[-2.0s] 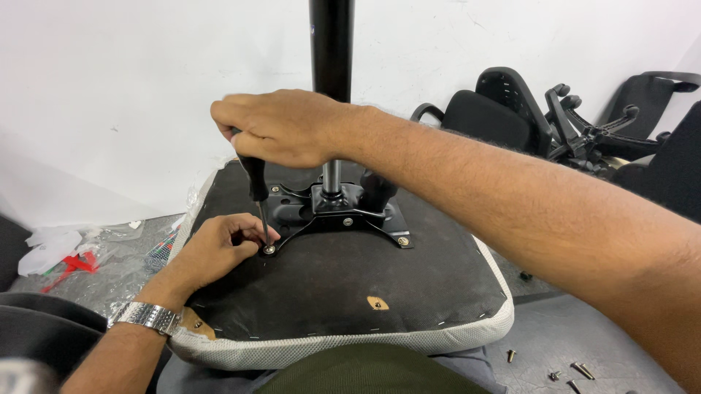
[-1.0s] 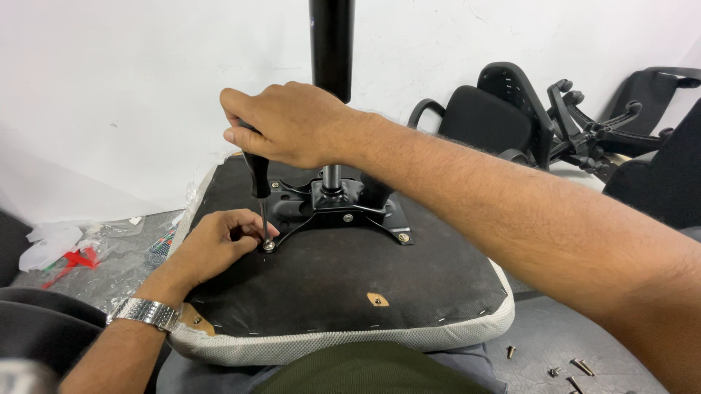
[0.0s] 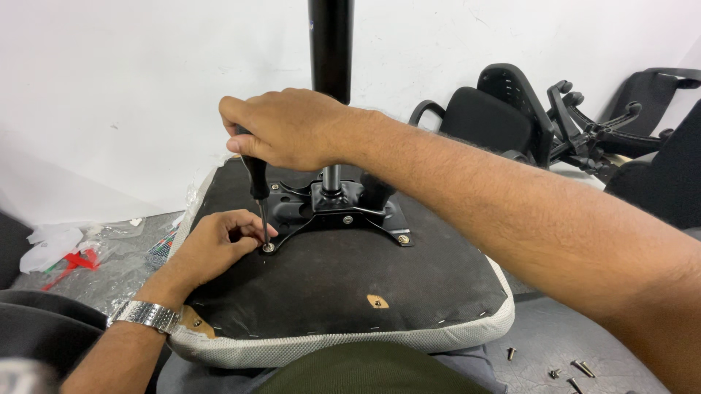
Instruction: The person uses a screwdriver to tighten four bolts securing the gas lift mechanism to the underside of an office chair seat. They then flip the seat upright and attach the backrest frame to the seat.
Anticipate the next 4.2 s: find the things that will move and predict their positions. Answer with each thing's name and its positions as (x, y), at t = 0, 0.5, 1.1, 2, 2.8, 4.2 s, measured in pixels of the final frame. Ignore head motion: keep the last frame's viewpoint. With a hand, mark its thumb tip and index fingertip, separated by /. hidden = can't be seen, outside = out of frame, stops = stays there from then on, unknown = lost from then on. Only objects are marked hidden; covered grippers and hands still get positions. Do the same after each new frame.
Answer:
left hand: (256, 243)/(269, 238) (268, 244)/(269, 238) (268, 240)/(269, 238) stops
right hand: (230, 144)/(247, 137) (237, 138)/(254, 135) (232, 143)/(257, 136) (246, 140)/(279, 138) (242, 140)/(268, 135) (236, 152)/(254, 143)

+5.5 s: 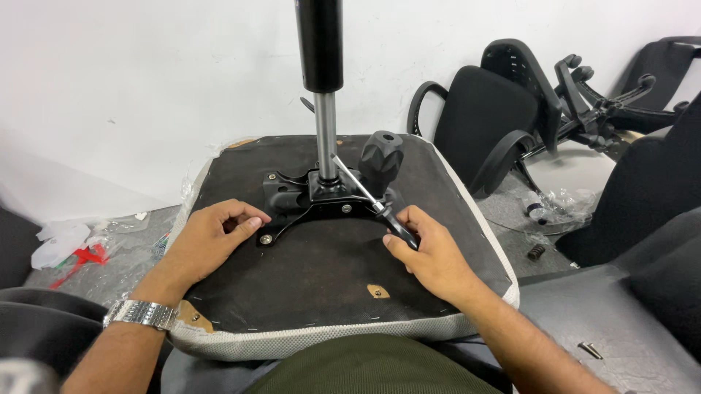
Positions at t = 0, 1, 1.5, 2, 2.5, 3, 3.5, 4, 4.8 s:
black-handled screwdriver: (379, 208) (403, 207) (394, 212) (377, 159) (350, 149) (432, 179) (485, 204) (466, 228) (464, 200)
office chair seat with gas lift: (337, 234) (337, 234) (340, 236) (338, 237) (342, 235) (336, 235) (329, 228) (309, 218) (308, 221)
left hand: (258, 223)/(264, 221) (284, 180)/(284, 167) (339, 138)/(343, 149) (336, 148)/(340, 153) (259, 255)/(265, 235) (210, 270)/(182, 266) (193, 240)/(188, 234) (180, 194)/(174, 199) (161, 241)/(158, 255)
right hand: (383, 239)/(394, 235) (398, 234)/(404, 231) (393, 238)/(402, 234) (355, 174)/(363, 163) (327, 151)/(339, 139) (405, 185)/(409, 184) (456, 190)/(464, 205) (447, 188)/(449, 205) (440, 173)/(436, 193)

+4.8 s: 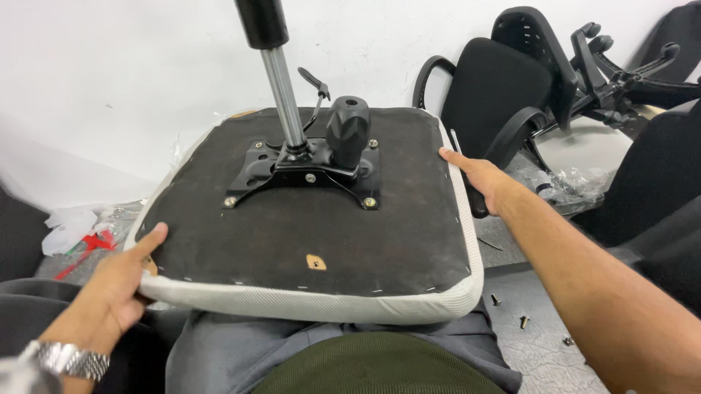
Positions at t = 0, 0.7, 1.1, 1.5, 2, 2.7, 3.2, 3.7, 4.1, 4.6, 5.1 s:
black-handled screwdriver: (469, 181) (478, 181) (471, 176) (461, 163) (469, 156) (437, 163) (410, 180) (407, 169) (413, 164) (457, 105) (559, 31)
office chair seat with gas lift: (307, 205) (322, 207) (315, 205) (315, 214) (339, 183) (309, 202) (267, 218) (254, 209) (260, 206) (256, 197) (265, 180)
black plastic armrest frame: hidden hidden hidden hidden hidden hidden (391, 188) (391, 181) (399, 179) (433, 133) (470, 63)
left hand: (162, 226)/(160, 239) (185, 278)/(191, 295) (193, 161)/(161, 143) (300, 81)/(290, 106) (284, 90)/(273, 109) (281, 103)/(270, 117) (285, 138)/(275, 145) (288, 141)/(282, 150) (290, 137)/(281, 144) (289, 119)/(278, 129) (286, 82)/(274, 92)
right hand: (443, 153)/(440, 174) (453, 173)/(448, 182) (449, 170)/(444, 180) (441, 161)/(436, 173) (453, 141)/(445, 161) (415, 174)/(423, 172) (400, 183)/(404, 187) (402, 199)/(418, 172) (418, 193)/(428, 178) (465, 142)/(472, 111) (526, 85)/(566, 41)

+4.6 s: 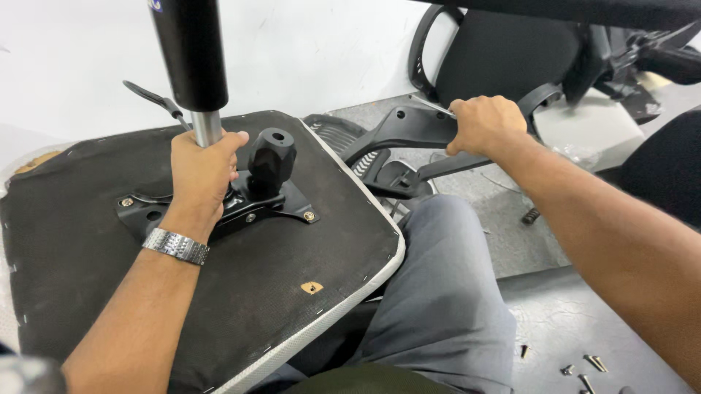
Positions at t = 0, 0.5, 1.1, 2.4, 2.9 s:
black-handled screwdriver: (445, 111) (572, 41) (652, 107) (552, 175) (522, 183)
office chair seat with gas lift: (203, 241) (212, 228) (217, 246) (248, 251) (276, 234)
black plastic armrest frame: (416, 142) (464, 69) (484, 77) (477, 117) (448, 137)
left hand: (243, 134)/(229, 148) (234, 95)/(218, 110) (233, 94)/(213, 116) (221, 43)/(184, 73) (259, 73)/(237, 90)
right hand: (451, 155)/(460, 119) (527, 103)/(577, 53) (558, 149)/(630, 101) (500, 188)/(534, 174) (478, 196)/(511, 183)

